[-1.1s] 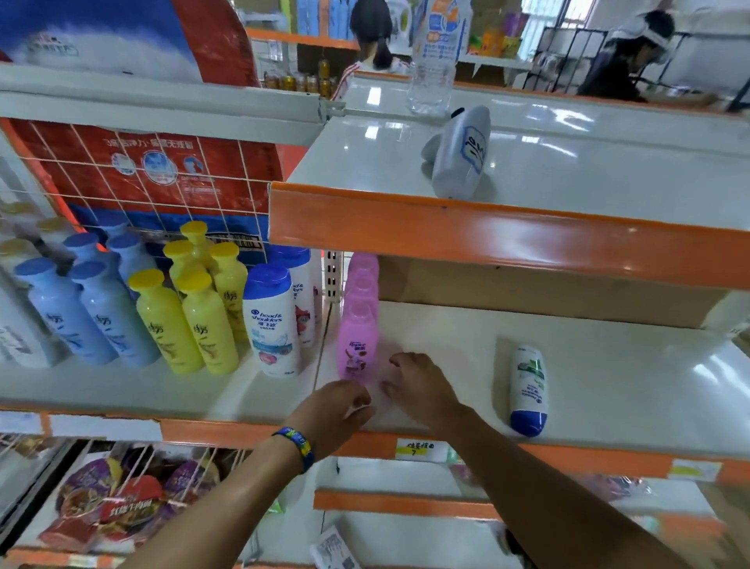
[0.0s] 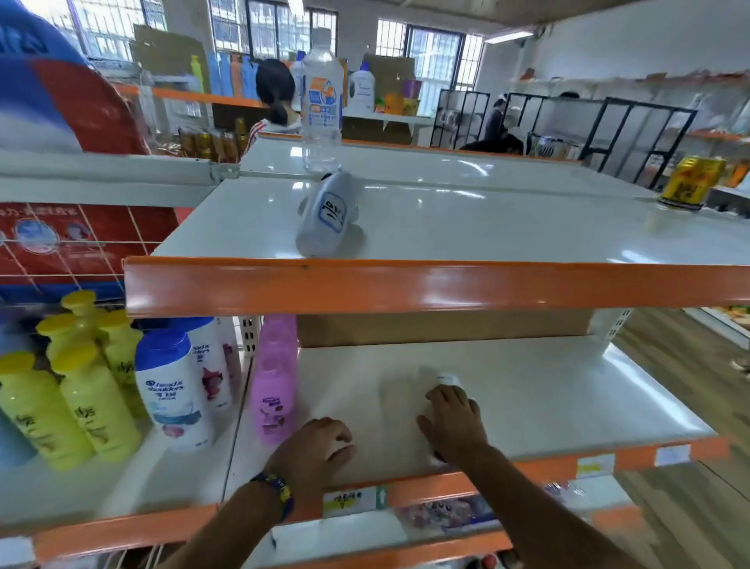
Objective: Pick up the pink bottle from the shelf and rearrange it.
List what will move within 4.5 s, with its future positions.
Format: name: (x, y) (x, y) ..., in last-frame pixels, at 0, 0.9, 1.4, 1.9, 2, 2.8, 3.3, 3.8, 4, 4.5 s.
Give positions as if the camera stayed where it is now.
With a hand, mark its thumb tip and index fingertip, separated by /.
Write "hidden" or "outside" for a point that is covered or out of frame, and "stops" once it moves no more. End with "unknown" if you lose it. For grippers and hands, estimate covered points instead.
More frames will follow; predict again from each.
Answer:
white shampoo bottle with blue cap and green label: (448, 405) (454, 400) (435, 398) (403, 414) (400, 416) (343, 417) (346, 397) (354, 398) (353, 396) (336, 395)
left hand: (357, 439)/(355, 429) (406, 458)/(397, 449) unknown
right hand: (419, 416)/(426, 395) (441, 422)/(437, 382) (410, 414)/(414, 373) (386, 437)/(405, 400) (391, 436)/(409, 395) (343, 436)/(360, 393) (346, 386)/(365, 349) (358, 402)/(360, 374) (350, 405)/(358, 378) (340, 413)/(340, 393)

